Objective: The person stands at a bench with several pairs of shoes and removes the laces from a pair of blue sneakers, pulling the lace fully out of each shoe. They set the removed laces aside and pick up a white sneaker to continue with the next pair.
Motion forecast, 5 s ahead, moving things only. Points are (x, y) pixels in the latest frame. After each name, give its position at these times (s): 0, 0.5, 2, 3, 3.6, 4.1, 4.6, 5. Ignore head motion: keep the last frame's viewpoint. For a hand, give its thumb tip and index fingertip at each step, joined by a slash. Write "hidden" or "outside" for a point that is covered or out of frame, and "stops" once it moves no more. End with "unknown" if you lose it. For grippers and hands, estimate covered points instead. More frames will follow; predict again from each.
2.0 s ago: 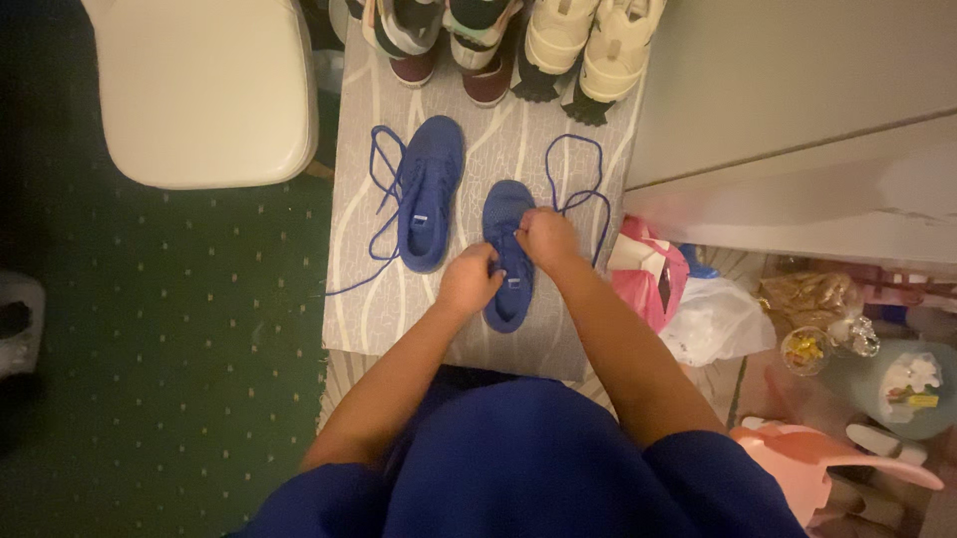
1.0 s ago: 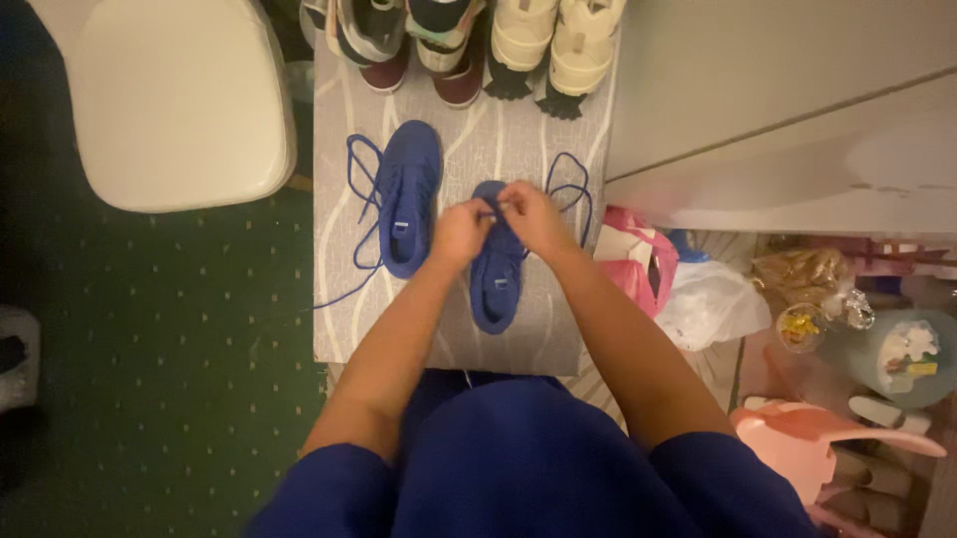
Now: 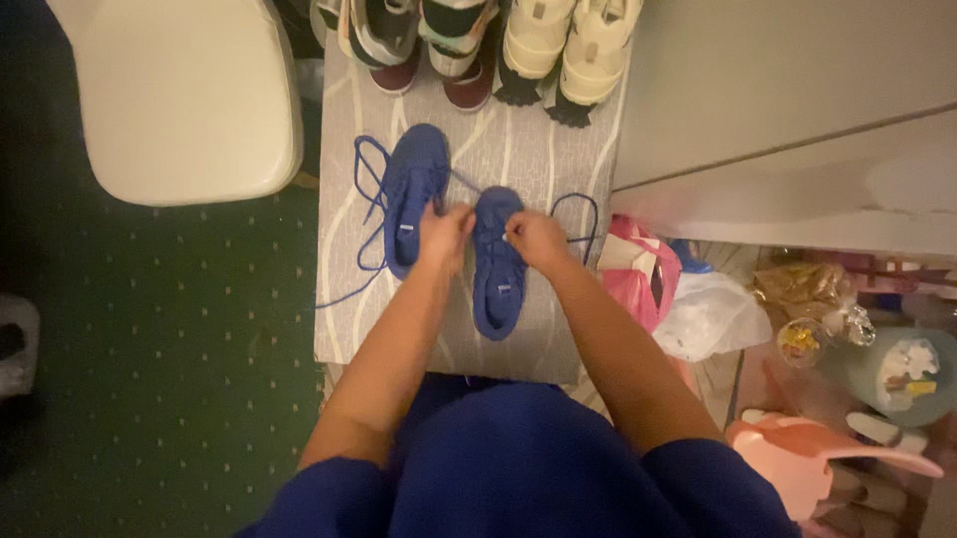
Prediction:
blue shoelace: (558, 221) (502, 199) (488, 182) (477, 180) (476, 177) (481, 168) (476, 168) (484, 162)
left hand: (472, 192)/(458, 186) (499, 204)/(496, 218) (486, 217)/(458, 201) (494, 232)/(492, 215) (498, 219)/(493, 216) (488, 182)/(492, 163) (489, 220)/(488, 204) (493, 157)/(493, 168)
right hand: (497, 232)/(500, 223) (485, 177)/(479, 165) (496, 206)/(497, 200) (482, 223)/(483, 215) (485, 217)/(498, 208) (473, 222)/(474, 217) (460, 189)/(461, 193) (471, 226)/(466, 218)

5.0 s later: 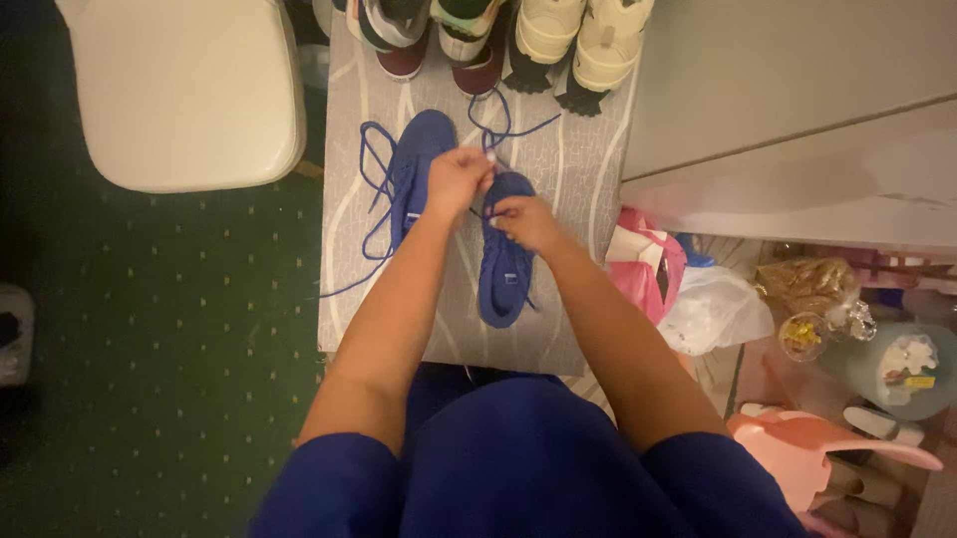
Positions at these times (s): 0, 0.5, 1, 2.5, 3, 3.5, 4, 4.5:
blue shoelace: (493, 149) (502, 147) (504, 148) (552, 186) (520, 149) (524, 130) (510, 154) (522, 153)
left hand: (504, 144)/(503, 155) (502, 200)/(498, 204) (493, 187)/(490, 160) (493, 250)/(484, 210) (515, 205)/(509, 204) (517, 139)/(521, 155) (498, 144)/(501, 149) (511, 218)/(506, 212)
right hand: (479, 215)/(474, 206) (501, 170)/(494, 160) (500, 172)/(500, 179) (602, 142)/(608, 144) (545, 97)/(549, 92) (569, 130)/(582, 87) (516, 155)/(505, 157) (522, 152)/(513, 153)

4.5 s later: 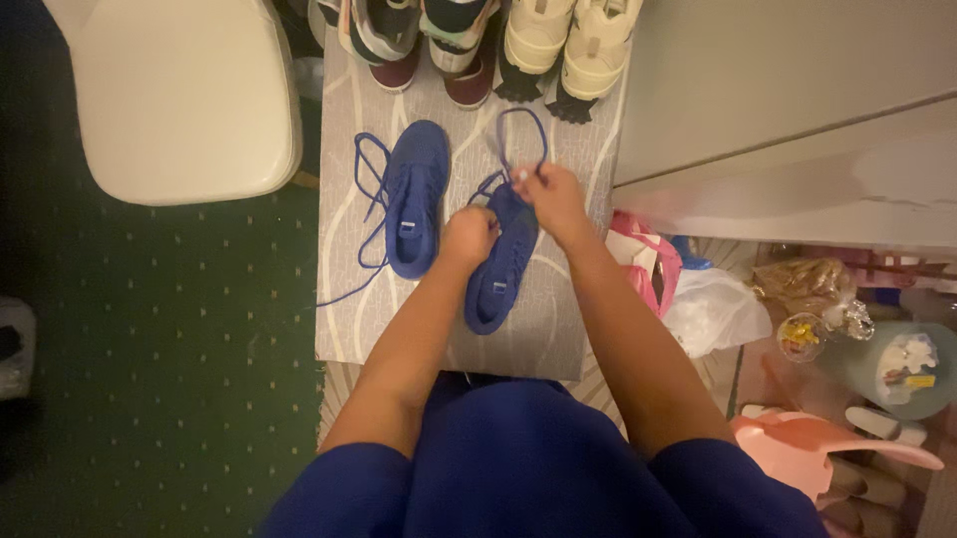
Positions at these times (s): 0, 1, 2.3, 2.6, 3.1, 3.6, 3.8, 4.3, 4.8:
blue shoelace: (511, 160) (491, 155) (514, 162) (461, 287) (548, 336) (549, 393) (557, 321) (546, 315) (546, 315)
left hand: (503, 223)/(498, 218) (504, 154)/(488, 115) (431, 34)/(460, 74) (592, 67)/(548, 140) (423, 230)/(428, 222) (439, 281)/(445, 278) (433, 274)/(430, 259) (428, 291)/(429, 271) (428, 280)/(436, 268)
right hand: (511, 160)/(503, 160) (521, 192)/(519, 185) (560, 206)/(541, 198) (512, 235)/(504, 158) (662, 323)/(622, 346) (581, 314)/(569, 323) (563, 233)/(563, 239) (552, 181)/(561, 175) (500, 277)/(519, 250)

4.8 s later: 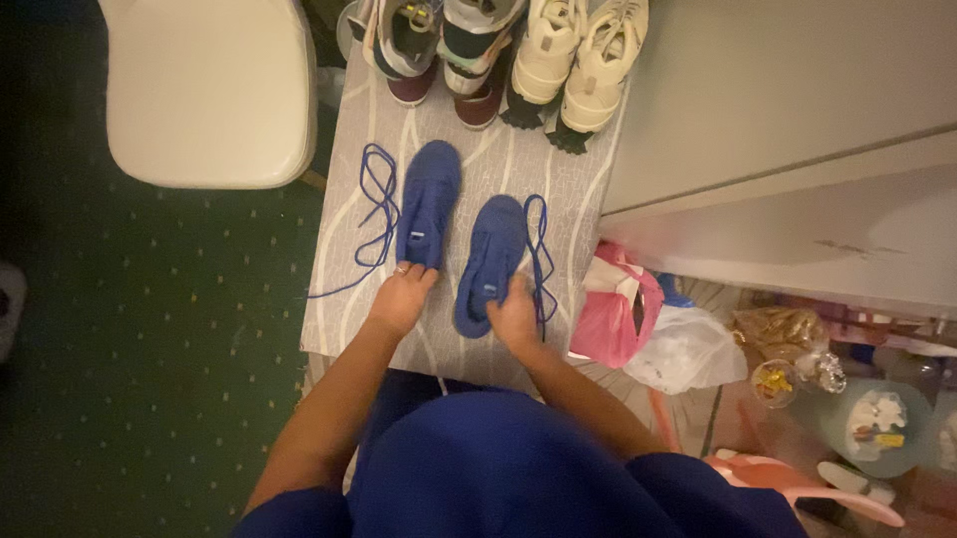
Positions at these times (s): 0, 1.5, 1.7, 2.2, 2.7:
blue sneaker: (492, 265) (548, 244) stops
blue sneaker: (428, 209) (482, 216) stops
white sneaker: (603, 66) (600, 97) (484, 204) (439, 274) (446, 244)
left hand: (421, 289)/(430, 279) (430, 270)/(434, 246) (420, 259)/(426, 238) (407, 269)/(410, 243) (384, 262)/(380, 251)
right hand: (490, 294)/(511, 271) (582, 191)/(611, 167) (488, 305)/(511, 269) (436, 350)/(441, 333) (441, 330)/(449, 316)

